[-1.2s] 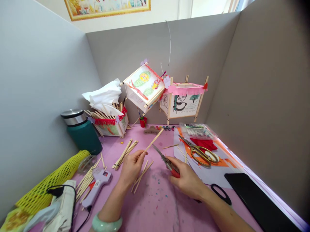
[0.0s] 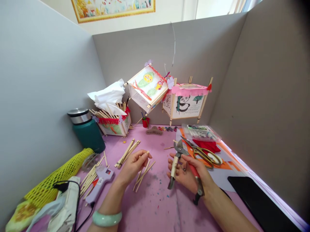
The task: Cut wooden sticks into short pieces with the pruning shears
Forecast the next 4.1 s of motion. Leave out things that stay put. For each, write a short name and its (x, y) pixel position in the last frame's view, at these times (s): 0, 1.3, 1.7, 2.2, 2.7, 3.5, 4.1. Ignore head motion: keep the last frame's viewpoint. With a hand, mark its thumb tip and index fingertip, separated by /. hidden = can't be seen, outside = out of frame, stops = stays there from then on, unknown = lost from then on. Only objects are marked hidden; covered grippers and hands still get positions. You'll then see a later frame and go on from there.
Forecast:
red-handled pruning shears: (181, 161) (163, 170) (163, 171) (163, 171) (169, 168) (177, 160) (175, 161)
bunch of short wooden sticks: (143, 175) (143, 175) (143, 175) (143, 175) (143, 175) (146, 166) (138, 148)
left hand: (148, 153)/(151, 159) (152, 156)/(155, 160) (152, 156)/(154, 160) (151, 156)/(151, 163) (148, 152)/(150, 157) (143, 170)/(142, 165) (141, 151)/(144, 151)
right hand: (179, 157)/(172, 155) (171, 183)/(161, 164) (172, 184)/(161, 165) (172, 185)/(160, 167) (173, 179)/(164, 165) (174, 168)/(173, 153) (173, 169)/(171, 154)

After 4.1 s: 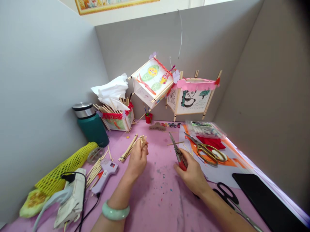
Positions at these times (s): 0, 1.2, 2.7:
red-handled pruning shears: (179, 156) (178, 157) (178, 162)
bunch of short wooden sticks: (142, 142) (138, 151) (131, 164)
left hand: (145, 145)/(147, 146) (138, 154)/(137, 149) outside
right hand: (177, 164)/(175, 149) (176, 165)/(175, 150) (170, 171)/(171, 153)

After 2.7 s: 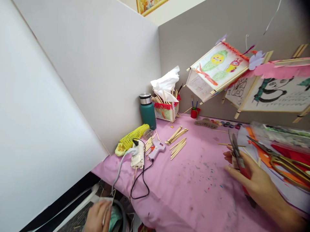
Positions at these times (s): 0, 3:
piece of green melon: (121, 149) (130, 174)
left hand: (110, 210)/(113, 203) (126, 164)/(127, 151)

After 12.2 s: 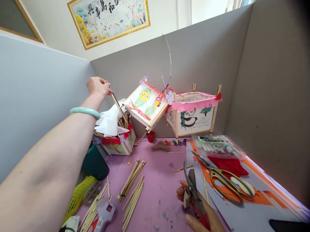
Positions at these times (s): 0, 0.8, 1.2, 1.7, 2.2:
red-handled pruning shears: (194, 197) (210, 197) (210, 197) stops
bunch of long wooden sticks: (120, 108) outside outside stops
long wooden stick: hidden hidden outside outside (155, 223)
left hand: (110, 85)/(109, 88) (168, 177)/(166, 179) (163, 187)/(163, 185) (156, 206)/(157, 200) (160, 189)/(161, 183)
right hand: (191, 213)/(183, 185) (198, 200)/(200, 182) (198, 197)/(198, 179) (196, 197)/(198, 179) (195, 197)/(196, 176)

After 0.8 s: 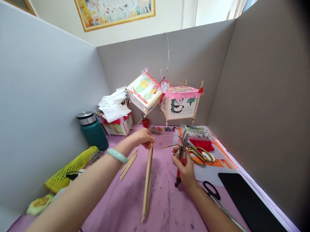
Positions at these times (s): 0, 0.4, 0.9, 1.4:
long wooden stick: hidden (144, 193) (144, 190) (144, 172)
left hand: (156, 143)/(155, 144) (152, 154)/(152, 154) (145, 166)/(147, 164) (150, 154)/(151, 151)

